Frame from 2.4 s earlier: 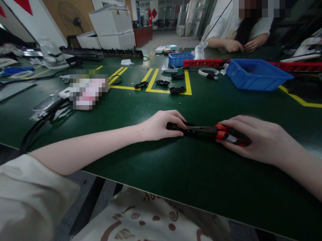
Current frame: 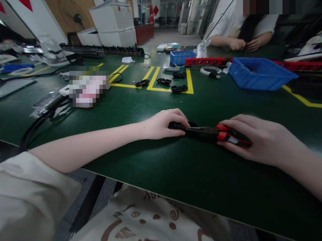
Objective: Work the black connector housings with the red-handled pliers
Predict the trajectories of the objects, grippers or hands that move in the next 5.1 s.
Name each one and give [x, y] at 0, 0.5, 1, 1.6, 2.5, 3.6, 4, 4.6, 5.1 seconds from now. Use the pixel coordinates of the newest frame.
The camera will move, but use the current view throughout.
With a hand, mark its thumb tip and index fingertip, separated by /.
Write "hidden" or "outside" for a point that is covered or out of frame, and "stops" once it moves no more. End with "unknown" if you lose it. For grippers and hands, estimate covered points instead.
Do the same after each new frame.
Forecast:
red-handled needle-nose pliers: [220, 133] [226, 126] [226, 120] [210, 108] [212, 113] [207, 116] [207, 117] [206, 120] [206, 120]
black connector housing: [182, 127] [185, 128] [186, 129] [185, 124] [181, 116] [178, 117] [176, 116] [175, 118] [176, 119]
left hand: [184, 133]/[189, 131] [184, 132]/[190, 131] [185, 132]/[190, 132] [183, 127]/[187, 127] [180, 118]/[183, 117] [185, 125]/[183, 115] [185, 124]/[172, 119] [183, 126]/[171, 120] [183, 126]/[171, 121]
right hand: [221, 140]/[216, 127] [226, 132]/[224, 115] [214, 126]/[221, 123] [213, 101]/[210, 108] [218, 107]/[212, 111] [203, 114]/[206, 117] [199, 121]/[206, 119] [202, 123]/[207, 122] [197, 124]/[205, 120]

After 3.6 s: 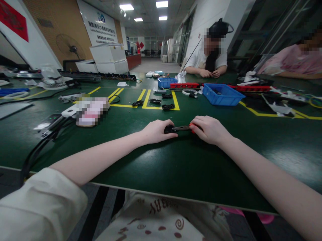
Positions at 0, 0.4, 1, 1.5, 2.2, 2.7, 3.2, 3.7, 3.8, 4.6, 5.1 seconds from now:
left hand: [176, 135]/[173, 128] [176, 134]/[165, 131] stops
right hand: [188, 126]/[191, 128] [186, 131]/[191, 130] [189, 133]/[192, 132] [185, 134]/[191, 130] [183, 135]/[189, 132] [186, 128]/[189, 134] [185, 128]/[188, 130] [183, 135]/[190, 133] [185, 134]/[190, 132] stops

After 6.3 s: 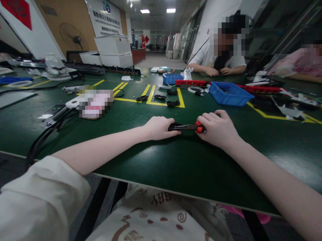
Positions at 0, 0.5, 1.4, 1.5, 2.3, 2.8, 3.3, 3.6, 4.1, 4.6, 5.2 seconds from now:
left hand: [180, 132]/[170, 128] [178, 133]/[178, 123] [175, 140]/[173, 118] [172, 141]/[176, 116] [178, 144]/[178, 128] [177, 141]/[177, 129] [179, 140]/[177, 129] [180, 138]/[176, 130] [180, 137]/[177, 126] [179, 124]/[173, 129] [175, 137]/[177, 129]
right hand: [198, 127]/[197, 125] [197, 126]/[197, 121] [198, 126]/[198, 122] [197, 127]/[198, 122] [189, 132]/[195, 127] [191, 131]/[195, 128] [193, 130]/[196, 128] [192, 130]/[195, 128] [192, 131]/[195, 129] [193, 130]/[195, 128] [194, 129]/[200, 126]

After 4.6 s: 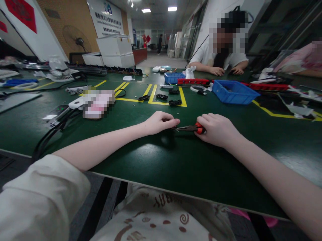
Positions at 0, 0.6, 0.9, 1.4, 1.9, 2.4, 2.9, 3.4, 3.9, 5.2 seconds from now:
red-handled needle-nose pliers: [198, 128] [204, 125] [212, 125] [213, 130] [211, 130] [198, 126] [200, 123] [201, 124] [200, 126] [196, 127]
left hand: [182, 124]/[175, 129] [177, 137]/[179, 129] [175, 135]/[178, 124] [172, 152]/[172, 151] [172, 144]/[171, 143] [173, 118]/[170, 118] [178, 122]/[175, 116] [178, 124]/[177, 117] [175, 122]/[177, 116] [171, 136]/[176, 125]
right hand: [196, 130]/[198, 127] [197, 128]/[203, 126] [202, 132]/[209, 125] [203, 137]/[213, 130] [201, 134]/[212, 131] [190, 129]/[196, 124] [192, 125]/[193, 122] [192, 127]/[195, 124] [191, 128]/[197, 128] [188, 130]/[195, 130]

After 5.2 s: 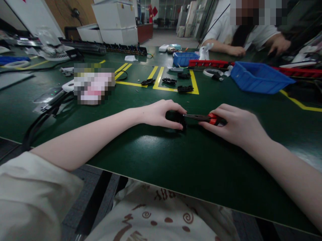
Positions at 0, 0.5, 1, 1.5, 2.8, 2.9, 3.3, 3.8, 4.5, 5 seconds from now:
left hand: [180, 128]/[187, 116] [181, 128]/[183, 123] [182, 127]/[185, 122] [182, 127]/[186, 123] [183, 133]/[191, 117] [183, 133]/[193, 114] [182, 132]/[193, 112] [182, 132]/[190, 117] [184, 133]/[189, 121] [184, 130]/[191, 120]

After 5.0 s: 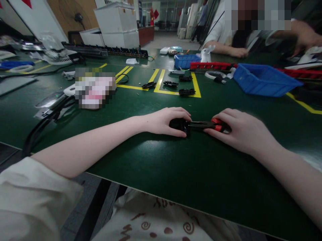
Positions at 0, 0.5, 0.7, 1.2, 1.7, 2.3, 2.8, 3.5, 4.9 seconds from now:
red-handled needle-nose pliers: [215, 125] [218, 127] [218, 128] [224, 128] [221, 128] [221, 129] [221, 126] [220, 129] [230, 124]
right hand: [205, 130]/[211, 125] [224, 137]/[219, 117] [225, 137]/[222, 118] [227, 137]/[232, 123] [224, 140]/[231, 123] [225, 138]/[230, 122] [224, 136]/[231, 119] [223, 138]/[229, 121] [233, 134]/[236, 113]

